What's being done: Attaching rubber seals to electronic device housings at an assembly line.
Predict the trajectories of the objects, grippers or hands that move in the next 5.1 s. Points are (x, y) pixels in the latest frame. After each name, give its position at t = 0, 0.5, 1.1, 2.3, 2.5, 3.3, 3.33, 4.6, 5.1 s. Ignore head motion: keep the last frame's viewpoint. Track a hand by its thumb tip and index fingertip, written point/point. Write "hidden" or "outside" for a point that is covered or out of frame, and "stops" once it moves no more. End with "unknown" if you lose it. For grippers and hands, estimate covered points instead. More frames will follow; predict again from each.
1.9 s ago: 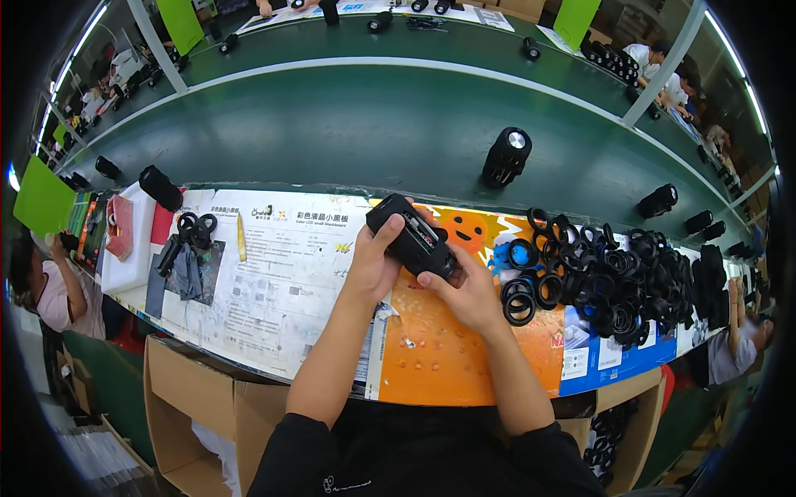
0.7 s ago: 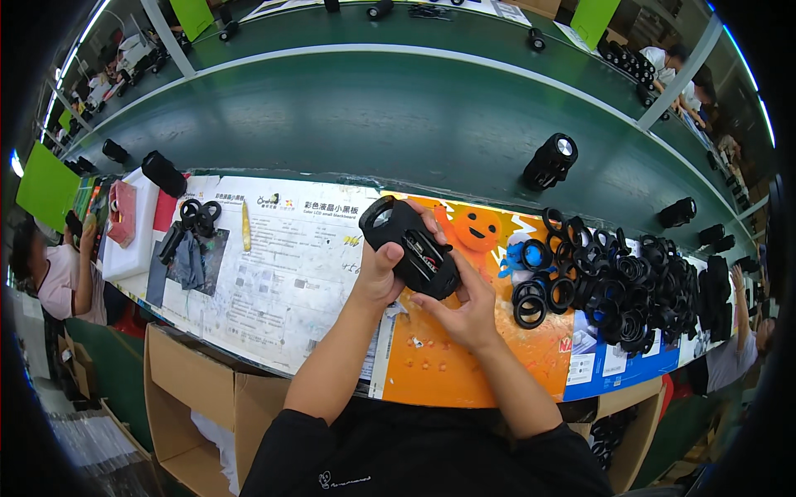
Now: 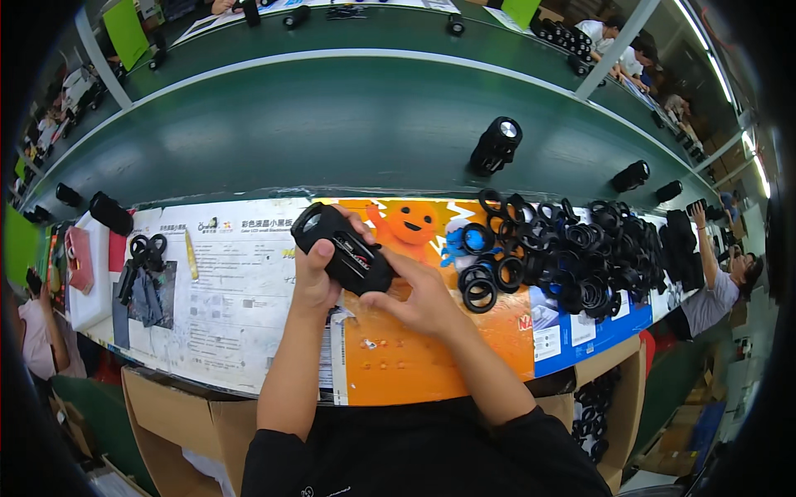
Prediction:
black cylindrical speaker housing: (342, 250) (352, 262) (347, 261) (353, 273) (353, 275) (363, 276) (364, 275) (336, 249) (337, 235)
black rubber seal ring: (475, 239) (469, 243) (426, 231) (372, 232) (372, 232) hidden hidden hidden hidden
left hand: (329, 244)/(344, 213) (372, 249)/(355, 209) (379, 238)/(368, 210) (401, 258)/(386, 210) (401, 262)/(383, 208) (415, 270)/(398, 226) (415, 269)/(398, 226) (301, 203)/(351, 203) (291, 207)/(339, 191)
right hand: (365, 300)/(379, 248) (473, 237)/(478, 223) (444, 246)/(444, 229) (404, 246)/(386, 230) (406, 254)/(359, 230) (328, 211)/(337, 223) (323, 214)/(336, 228) (392, 217)/(385, 210) (385, 244)/(373, 229)

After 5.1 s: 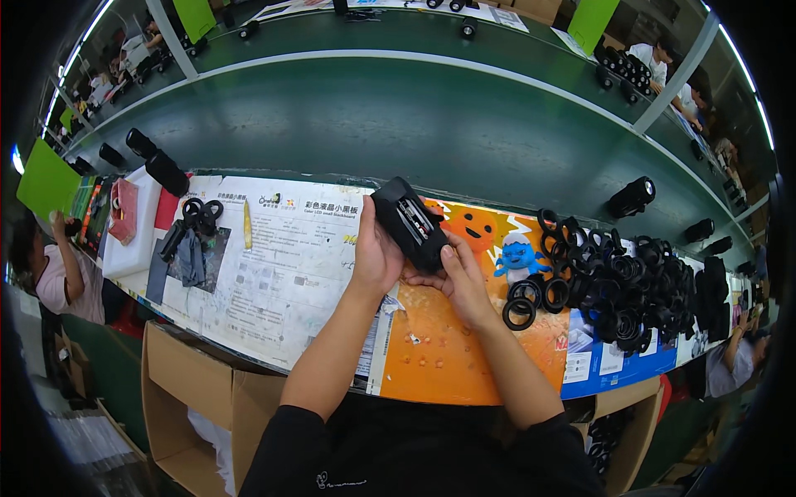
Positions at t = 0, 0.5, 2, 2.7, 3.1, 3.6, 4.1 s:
black cylindrical speaker housing: (410, 225) (462, 207) (568, 165) stops
left hand: (360, 195)/(408, 187) (434, 223)/(411, 176) (464, 276)/(471, 215) (472, 287)/(482, 252) (469, 281)/(475, 253) (471, 286)/(477, 260) (469, 285)/(476, 262)
right hand: (444, 244)/(433, 229) (503, 205)/(497, 193) (459, 241)/(473, 205) (464, 235)/(467, 220) (456, 233)/(460, 222) (467, 233)/(465, 230) (469, 231)/(459, 229)

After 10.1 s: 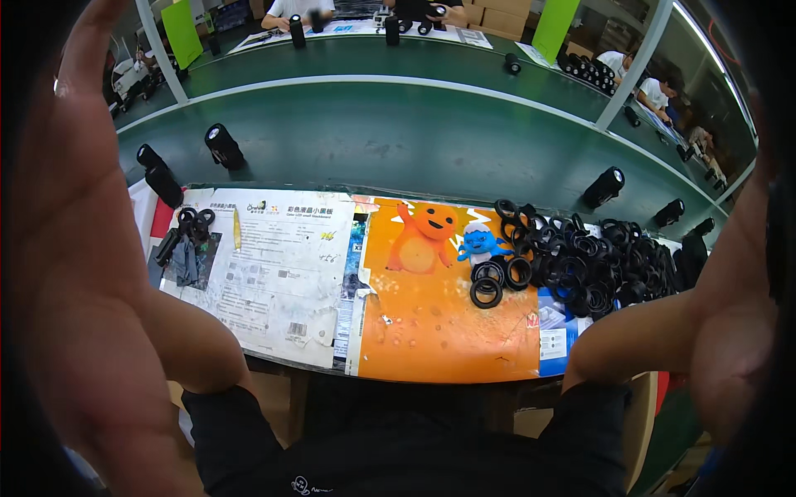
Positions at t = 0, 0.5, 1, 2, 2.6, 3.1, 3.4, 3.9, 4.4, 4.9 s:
black cylindrical speaker housing: (225, 147) (225, 147) (225, 147) (225, 147) (225, 147) (267, 142) (270, 145) (382, 202) (377, 226) (363, 231)
right hand: (736, 317)/(751, 207) (751, 340)/(770, 260) unknown

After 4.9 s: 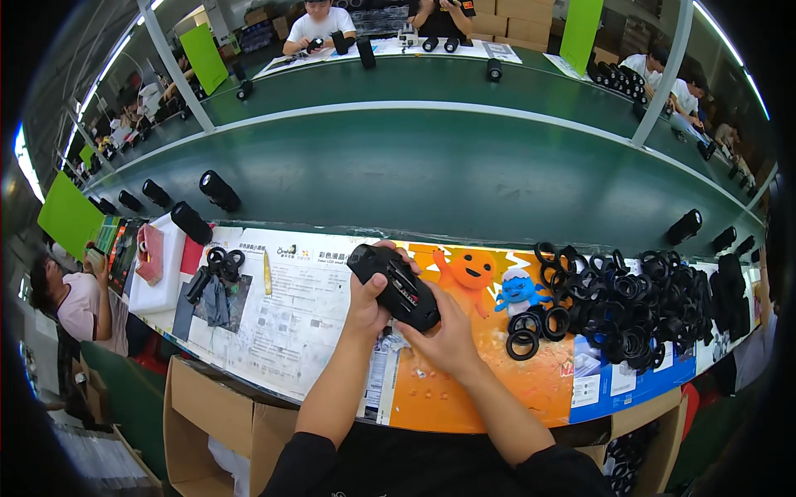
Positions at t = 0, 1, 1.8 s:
left hand: (383, 277)/(391, 244) (396, 290)/(415, 261) (394, 272)/(415, 258)
right hand: (398, 325)/(423, 283) (406, 332)/(426, 291) (431, 336)/(441, 306)

